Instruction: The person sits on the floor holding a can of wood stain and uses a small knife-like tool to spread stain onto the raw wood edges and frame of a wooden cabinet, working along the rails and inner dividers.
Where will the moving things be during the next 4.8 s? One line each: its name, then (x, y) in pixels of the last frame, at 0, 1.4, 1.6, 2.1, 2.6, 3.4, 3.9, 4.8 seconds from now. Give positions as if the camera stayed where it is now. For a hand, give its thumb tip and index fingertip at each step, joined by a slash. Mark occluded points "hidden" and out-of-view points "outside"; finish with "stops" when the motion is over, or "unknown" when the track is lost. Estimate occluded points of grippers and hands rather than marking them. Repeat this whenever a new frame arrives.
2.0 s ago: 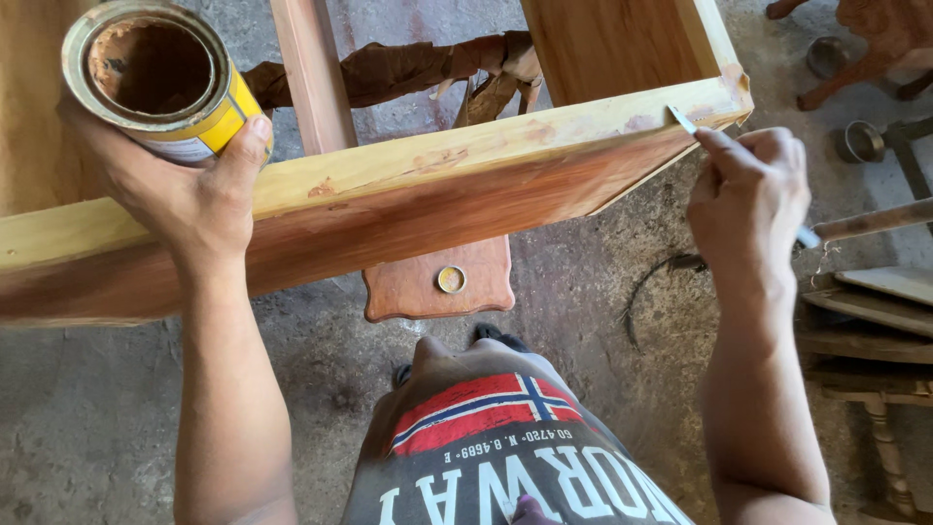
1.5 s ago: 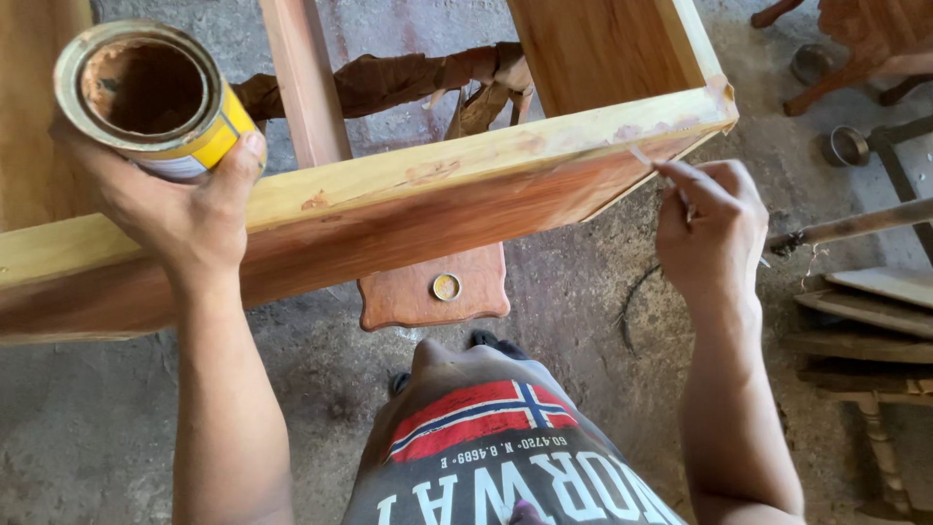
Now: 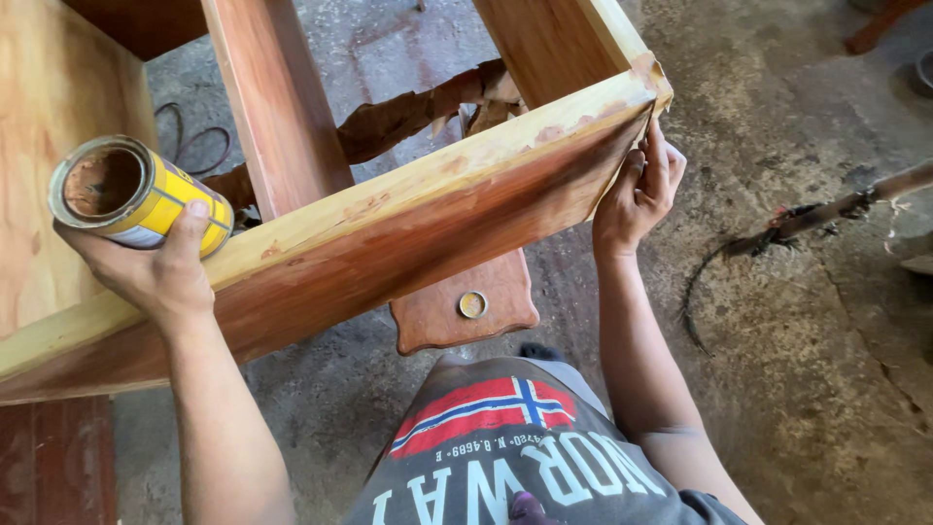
yellow can of wood stain: (141, 197) (135, 206) (120, 207) (314, 361) (310, 383) (212, 436) (207, 427) (126, 413)
small metal knife: (646, 134) (633, 151) (593, 160) (609, 177) (516, 274) (254, 403) (201, 418) (223, 363)
left hand: (194, 208)/(86, 187) (185, 214)/(84, 186) (172, 211)/(63, 196) (352, 360)/(288, 347) (347, 390)/(285, 373) (249, 437)/(146, 435) (232, 442)/(152, 414) (165, 428)/(69, 402)
right hand: (637, 150)/(656, 120) (649, 174)/(639, 140) (610, 181)/(601, 157) (619, 189)/(621, 190) (532, 284)/(521, 271) (271, 395)/(232, 398) (238, 432)/(193, 418) (235, 362)/(236, 359)

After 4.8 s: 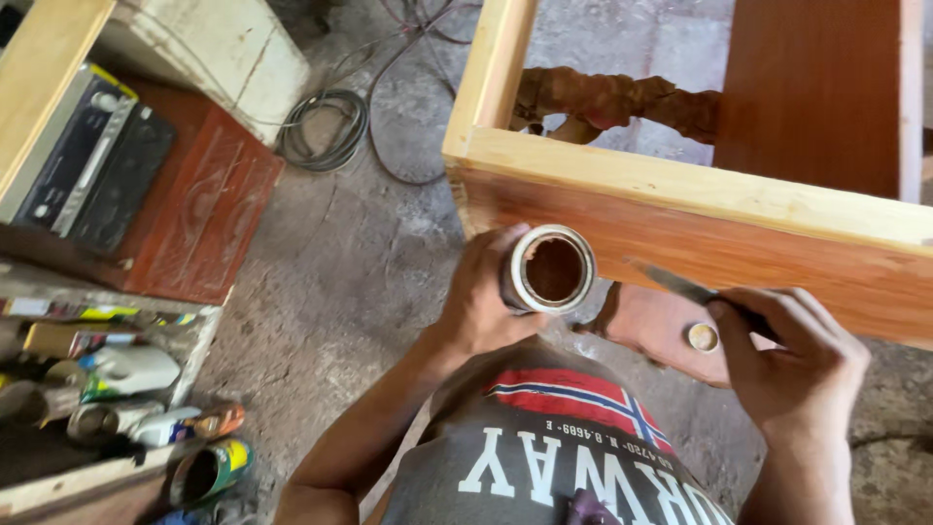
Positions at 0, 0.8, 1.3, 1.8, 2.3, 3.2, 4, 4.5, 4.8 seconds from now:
yellow can of wood stain: (550, 270) (581, 55) (594, 62) (591, 70) (568, 81) (571, 78) (596, 76) stops
small metal knife: (700, 295) (699, 215) (688, 217) (728, 237) (782, 272) (851, 285) (797, 239) (788, 237) (807, 238)
left hand: (555, 303)/(526, 229) (603, 114)/(535, 17) (611, 122)/(547, 17) (609, 128)/(549, 29) (598, 139)/(532, 44) (599, 142)/(539, 44) (617, 132)/(560, 36) stops
right hand: (726, 305)/(734, 303) (739, 246)/(713, 224) (722, 243)/(696, 220) (751, 271)/(744, 240) (763, 310)/(783, 277) (871, 335)/(863, 299) (826, 289)/(810, 253) (821, 280)/(794, 247) (841, 274)/(818, 250)

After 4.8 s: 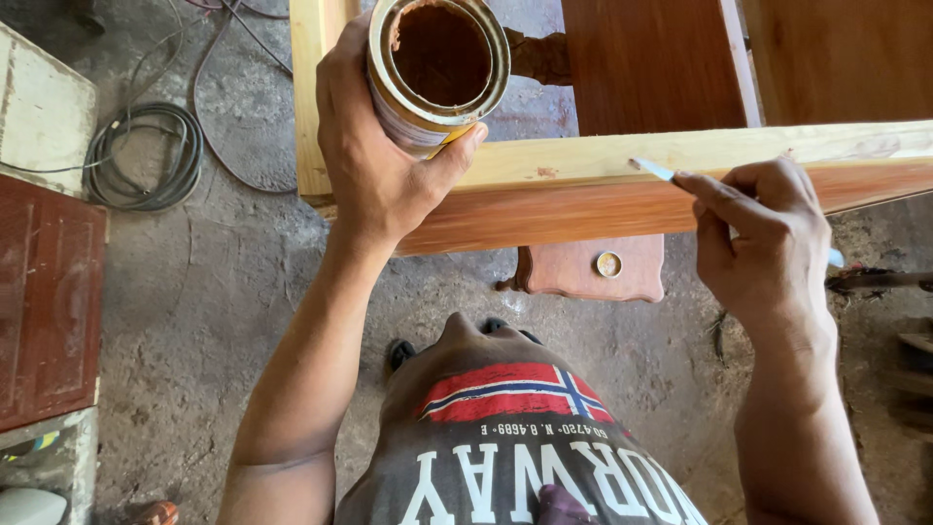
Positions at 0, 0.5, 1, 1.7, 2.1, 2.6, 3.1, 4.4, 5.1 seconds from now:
yellow can of wood stain: (436, 70) (439, 69) (439, 69) (365, 140) (405, 290) (351, 308) (324, 328) (521, 272) (470, 192)
small metal knife: (671, 176) (659, 177) (679, 175) (722, 192) (609, 242) (378, 301) hidden (573, 280) (654, 247)
left hand: (476, 121)/(377, 33) (477, 121)/(379, 33) (475, 121)/(383, 37) (432, 194)/(334, 114) (432, 299)/(364, 255) (371, 327)/(303, 286) (333, 353)/(284, 304) (504, 298)/(519, 229) (492, 250)/(452, 130)
right hand: (704, 202)/(682, 186) (695, 203)/(671, 186) (705, 193)/(685, 178) (734, 237)/(730, 200) (629, 260)/(616, 239) (401, 317)/(377, 291) (358, 341)/(339, 324) (594, 295)/(597, 288) (660, 262)/(670, 254)

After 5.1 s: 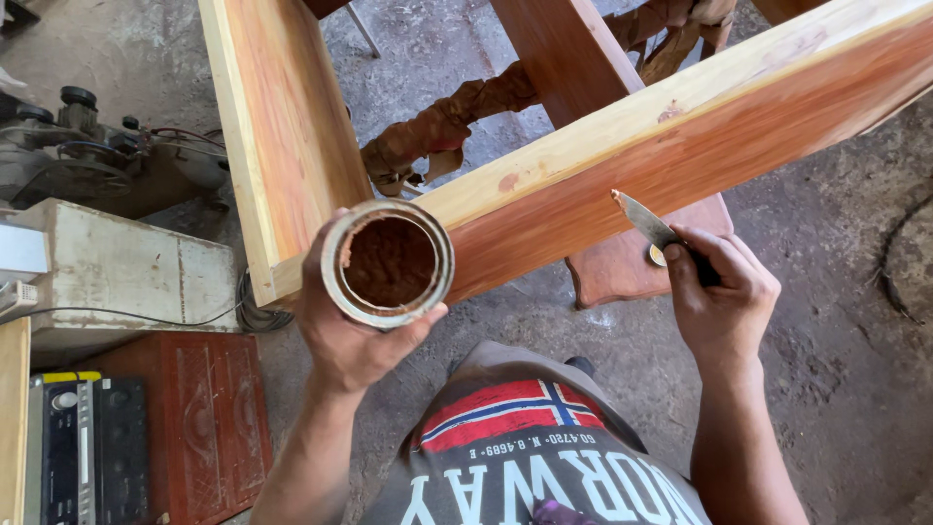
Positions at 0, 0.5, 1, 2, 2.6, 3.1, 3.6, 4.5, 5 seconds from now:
yellow can of wood stain: (386, 264) (356, 265) (264, 247) (210, 285) (223, 299) (224, 303) (227, 300) stops
small metal knife: (659, 233) (642, 255) (531, 284) (332, 292) (342, 285) (337, 279) (352, 277) (321, 298) (330, 298)
left hand: (434, 308)/(345, 220) (414, 300)/(309, 228) (327, 291)/(225, 222) (252, 310)/(196, 273) (253, 327)/(202, 278) (256, 328)/(201, 282) (258, 327)/(203, 279) (257, 322)/(205, 278) (263, 320)/(210, 279)
right hand: (674, 247)/(681, 236) (657, 261)/(659, 256) (547, 289)/(545, 285) (361, 317)/(328, 292) (374, 301)/(341, 283) (360, 292)/(334, 281) (380, 295)/(354, 282) (351, 315)/(323, 295) (365, 322)/(337, 305)

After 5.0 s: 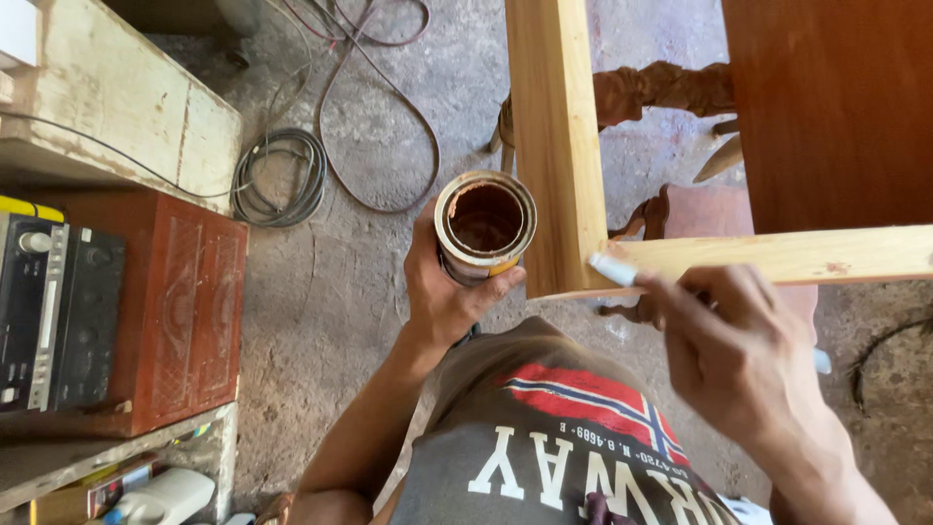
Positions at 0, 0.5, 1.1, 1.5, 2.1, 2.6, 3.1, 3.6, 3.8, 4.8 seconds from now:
yellow can of wood stain: (484, 227) (485, 223) (466, 229) (466, 229) (482, 218) (465, 246) (692, 291) (912, 192) (911, 151) outside
small metal knife: (628, 276) (651, 167) (780, 167) (931, 303) (837, 301) (846, 308) outside outside outside outside
left hand: (518, 269)/(459, 194) (521, 265)/(459, 189) (506, 268)/(441, 196) (512, 283)/(448, 194) (523, 272)/(470, 185) (512, 291)/(445, 215) (716, 342)/(677, 235) (823, 245)/outside (819, 207)/outside outside
right hand: (677, 321)/(649, 291) (691, 197)/(661, 172) (811, 195)/(800, 171) outside (867, 354)/(857, 323) (869, 336)/(873, 301) outside outside outside outside

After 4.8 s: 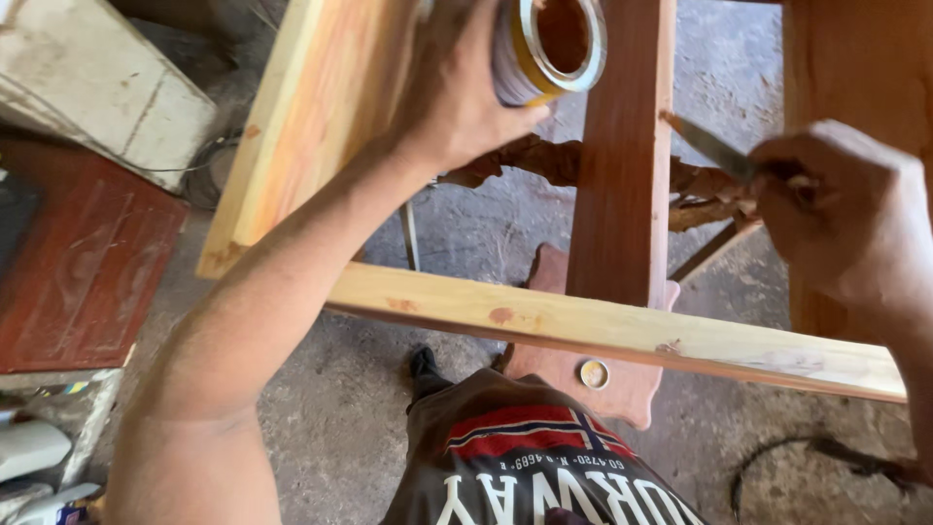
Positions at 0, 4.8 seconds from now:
yellow can of wood stain: (548, 47) (542, 102)
small metal knife: (725, 156) (709, 238)
left hand: (556, 106)/outside (533, 160)/(531, 56)
right hand: (758, 178)/(750, 163) (748, 266)/(729, 253)

